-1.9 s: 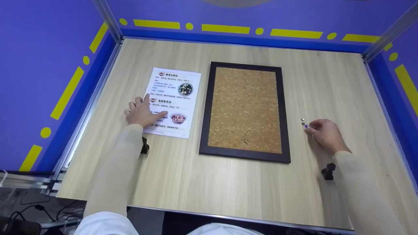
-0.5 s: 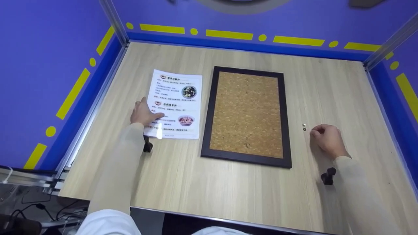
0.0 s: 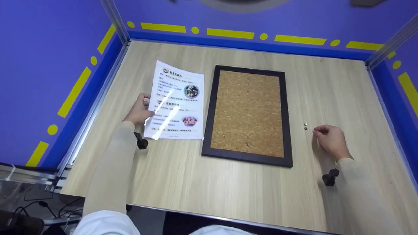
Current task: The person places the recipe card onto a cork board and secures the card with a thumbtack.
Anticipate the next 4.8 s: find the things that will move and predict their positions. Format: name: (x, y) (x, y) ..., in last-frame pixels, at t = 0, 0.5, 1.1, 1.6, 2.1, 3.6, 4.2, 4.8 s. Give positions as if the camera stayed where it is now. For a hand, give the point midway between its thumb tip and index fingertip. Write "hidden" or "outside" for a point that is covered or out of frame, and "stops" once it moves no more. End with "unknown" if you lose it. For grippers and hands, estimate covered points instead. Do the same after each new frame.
laminated recipe card: (176, 102) (176, 99) (175, 92) (196, 95) (224, 101) (248, 112) stops
left hand: (156, 108) (154, 103) (151, 98) (172, 99) (199, 104) (231, 113) (242, 131) (243, 130)
right hand: (316, 134) (318, 133) (321, 133) (320, 134) (318, 135) (280, 142) (275, 142) (274, 141)

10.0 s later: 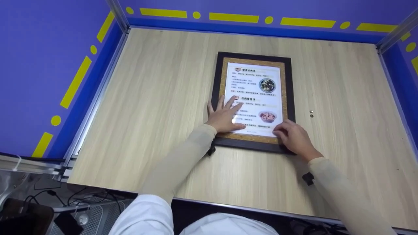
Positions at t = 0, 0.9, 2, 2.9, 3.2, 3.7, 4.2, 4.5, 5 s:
right hand: (277, 134) (280, 131) (279, 133) (280, 133) (280, 132) (279, 133) (279, 133) (290, 120) (312, 118)

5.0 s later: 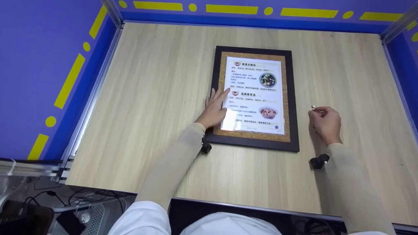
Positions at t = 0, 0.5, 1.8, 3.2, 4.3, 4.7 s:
right hand: (314, 113) (315, 113) (249, 114) (228, 124) stops

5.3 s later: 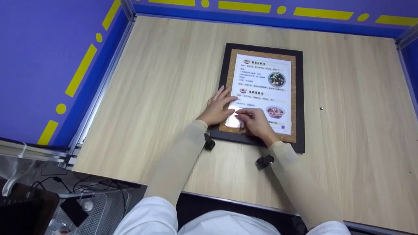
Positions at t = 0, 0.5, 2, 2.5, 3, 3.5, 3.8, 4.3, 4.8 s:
right hand: (239, 116) (239, 117) (234, 122) (235, 123) (235, 124) (241, 117) (291, 98) (319, 108) (321, 109)

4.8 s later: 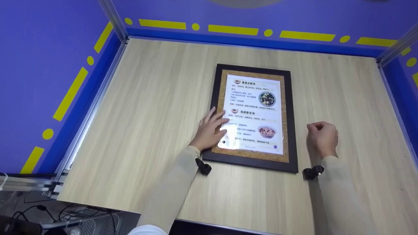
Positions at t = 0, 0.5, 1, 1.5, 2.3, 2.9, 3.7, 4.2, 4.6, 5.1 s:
right hand: (312, 128) (312, 121) (304, 113) (293, 106) (280, 88) (277, 87) stops

